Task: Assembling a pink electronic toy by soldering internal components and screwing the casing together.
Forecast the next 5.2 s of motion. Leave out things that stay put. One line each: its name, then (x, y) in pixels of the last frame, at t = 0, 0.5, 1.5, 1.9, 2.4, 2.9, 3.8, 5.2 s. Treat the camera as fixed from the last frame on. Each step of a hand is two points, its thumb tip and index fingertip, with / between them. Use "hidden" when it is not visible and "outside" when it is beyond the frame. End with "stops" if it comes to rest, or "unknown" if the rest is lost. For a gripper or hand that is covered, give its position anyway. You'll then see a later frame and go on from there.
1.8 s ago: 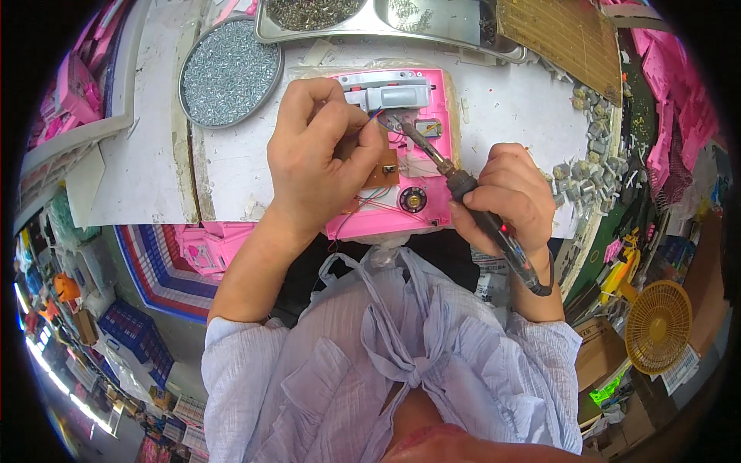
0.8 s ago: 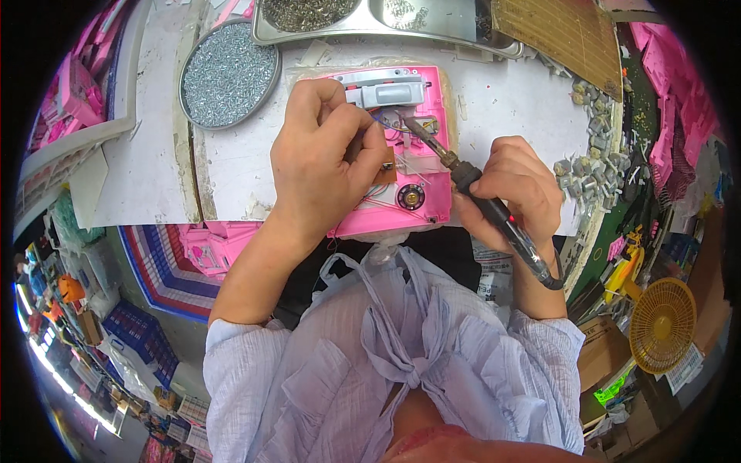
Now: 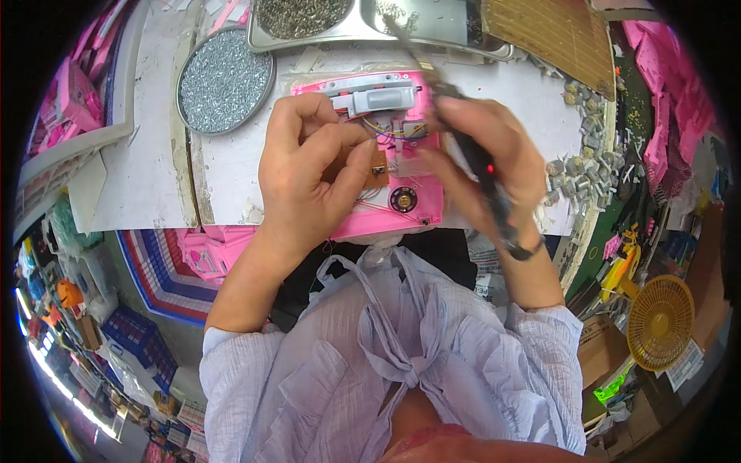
black soldering iron: (463, 137) (429, 126) (472, 175) (470, 168) (475, 169) (506, 190) (533, 193) (498, 242)
left hand: (363, 143)/(359, 136) (362, 143)/(356, 136) (364, 131)/(353, 128) (360, 126)/(352, 125) (358, 122)/(351, 121) (358, 122)/(352, 123) (404, 168)/(416, 157) (391, 184)/(399, 174)
right hand: (419, 153)/(437, 105) (402, 134)/(395, 91) (443, 169)/(441, 148) (442, 166)/(448, 143) (442, 166)/(453, 141) (484, 189)/(501, 161) (512, 184)/(529, 161) (476, 240)/(481, 225)

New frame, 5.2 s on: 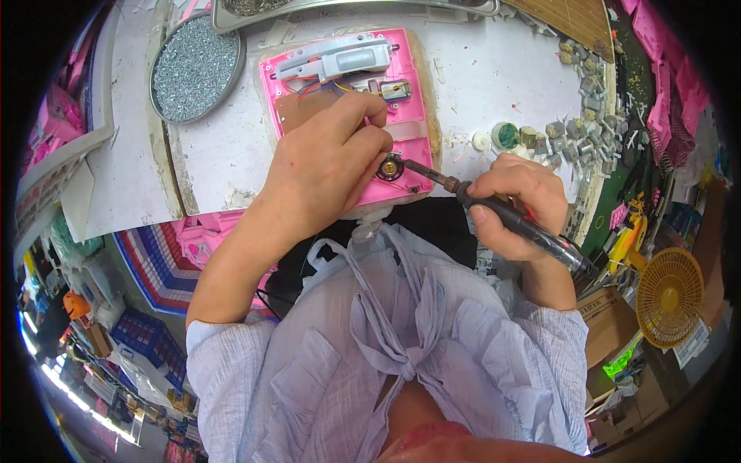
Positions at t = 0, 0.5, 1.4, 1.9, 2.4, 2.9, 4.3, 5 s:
black soldering iron: (496, 208) (499, 210) (505, 210) (502, 212) (497, 208) (494, 206) (550, 201) hidden
left hand: (374, 153)/(381, 141) (375, 155)/(382, 143) (374, 155)/(380, 143) (372, 162)/(378, 148) (370, 161)/(381, 149) (374, 165)/(377, 156) (381, 178)/(387, 162) (370, 178)/(369, 162)
right hand: (471, 207)/(475, 190) (474, 206)/(480, 188) (482, 210)/(491, 191) (478, 212)/(485, 193) (475, 210)/(480, 190) (471, 203)/(472, 186) (547, 201)/(553, 176) (676, 190)/(674, 192)

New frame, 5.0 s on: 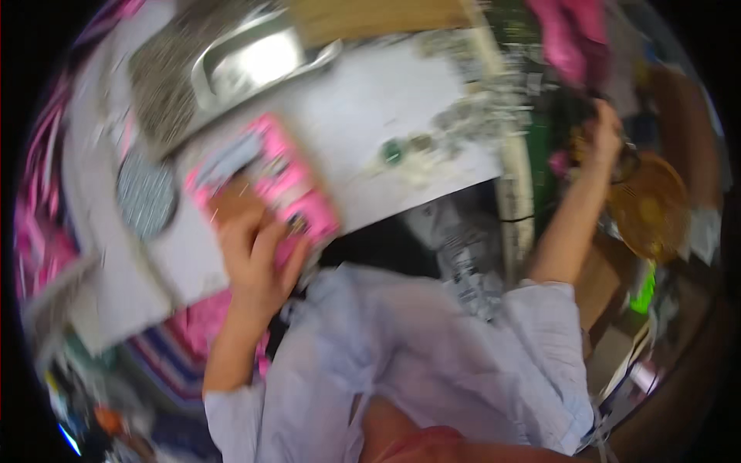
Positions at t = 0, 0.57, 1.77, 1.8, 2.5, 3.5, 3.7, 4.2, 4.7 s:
pink plastic back cover: hidden hidden hidden hidden hidden (385, 93) (269, 100) (96, 204) (157, 202)
left hand: (293, 238)/(281, 227) (272, 215)/(265, 199) (277, 196)/(266, 180) (277, 195)/(266, 179) (263, 181)/(262, 166) (259, 153)/(255, 134) (202, 174)/(182, 153) (73, 262)/(69, 235) (129, 256)/(127, 234)
right hand: (600, 100)/(600, 104) (326, 161)/(323, 151) (296, 159)/(305, 150) (297, 159)/(306, 150) outside (542, 132)/(562, 64) (408, 114)/(417, 42) (259, 149)/(259, 117) (285, 146)/(284, 123)

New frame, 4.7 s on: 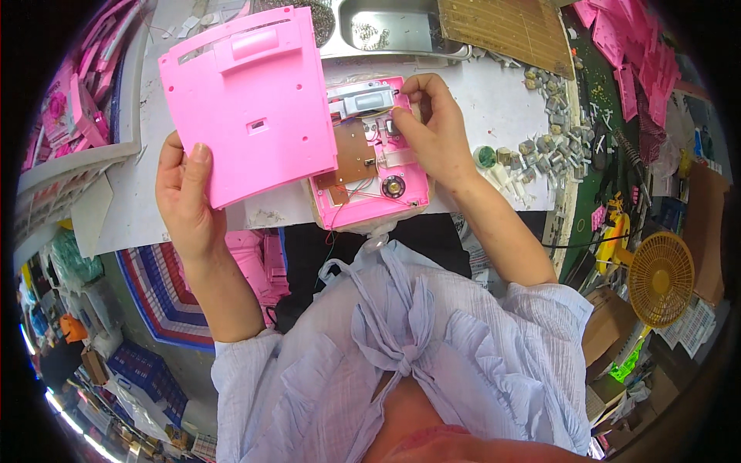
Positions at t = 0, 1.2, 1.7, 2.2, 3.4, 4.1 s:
pink plastic back cover: (249, 106) (359, 148) (353, 150) (352, 155) (355, 150) (355, 150)
left hand: (195, 148)/(198, 126) (333, 171)/(299, 123) (320, 192)/(301, 156) (324, 188)/(327, 159) (357, 189)/(369, 155) (222, 104)/(217, 110)
right hand: (398, 112)/(405, 91) (418, 176)/(413, 142) (410, 187)/(394, 143) (412, 184)/(396, 143) (361, 42)/(356, 31) (232, 73)/(237, 69)

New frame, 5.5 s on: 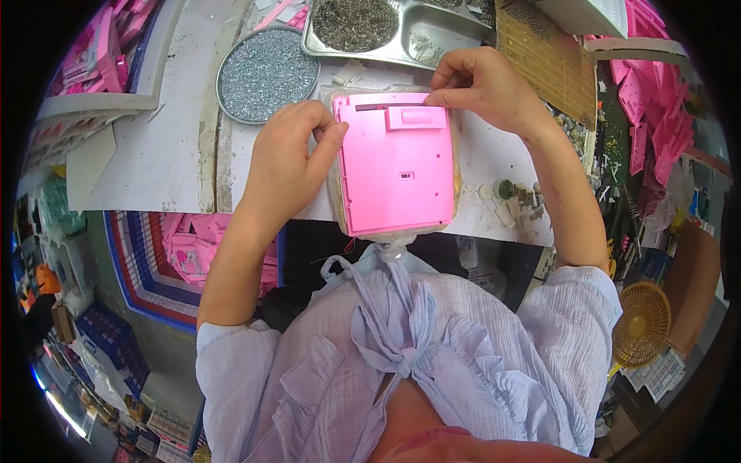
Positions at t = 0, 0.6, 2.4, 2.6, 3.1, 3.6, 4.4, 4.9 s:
dark gray electric screwdriver: hidden hidden hidden (558, 65) (626, 126) (631, 253) (609, 256) (596, 254)
left hand: (341, 128)/(327, 132) (339, 125)/(316, 128) (249, 77)/(239, 78) (249, 63)/(236, 73) (266, 73)/(258, 75) (413, 196)/(408, 192) (389, 188)/(382, 186) (380, 194)/(370, 192)
right hand: (433, 98)/(439, 93) (430, 162)/(444, 157) outside (591, 31)/outside (569, 133)/(554, 68) (595, 260)/(594, 173) (548, 259)/(551, 209) (555, 251)/(554, 201)

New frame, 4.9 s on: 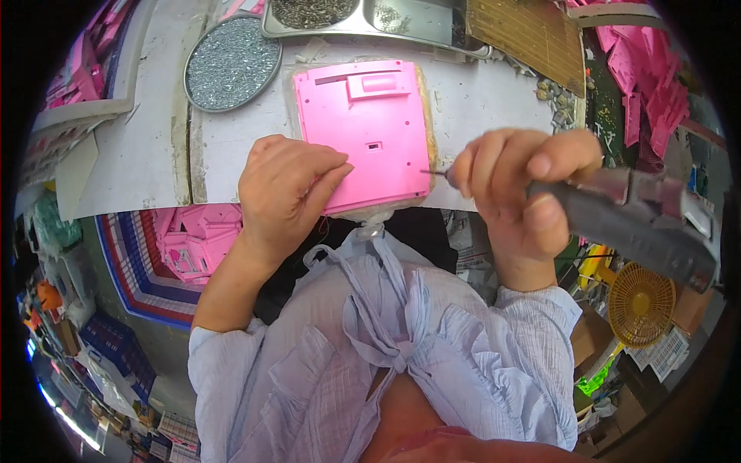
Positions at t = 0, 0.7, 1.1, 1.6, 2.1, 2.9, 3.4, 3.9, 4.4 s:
dark gray electric screwdriver: (591, 211) (556, 99) (605, 185) (589, 232) (541, 270) (543, 168) (531, 23) (507, 95) outside
left hand: (348, 168)/(335, 166) (358, 147)/(345, 143) (383, 168)/(375, 168) (371, 169)/(364, 169) (372, 170)/(362, 171) (374, 176)/(366, 178) (375, 182)/(368, 182) (357, 162)/(351, 153) (315, 153)/(306, 152)
right hand: (537, 210)/(531, 149) (472, 105)/(438, 23) (559, 175)/(524, 82) (522, 227)/(520, 179) (455, 243)/(472, 228) (416, 137)/(445, 132) (410, 27)/(433, 36) (453, 193)/(428, 114) (309, 6)/outside

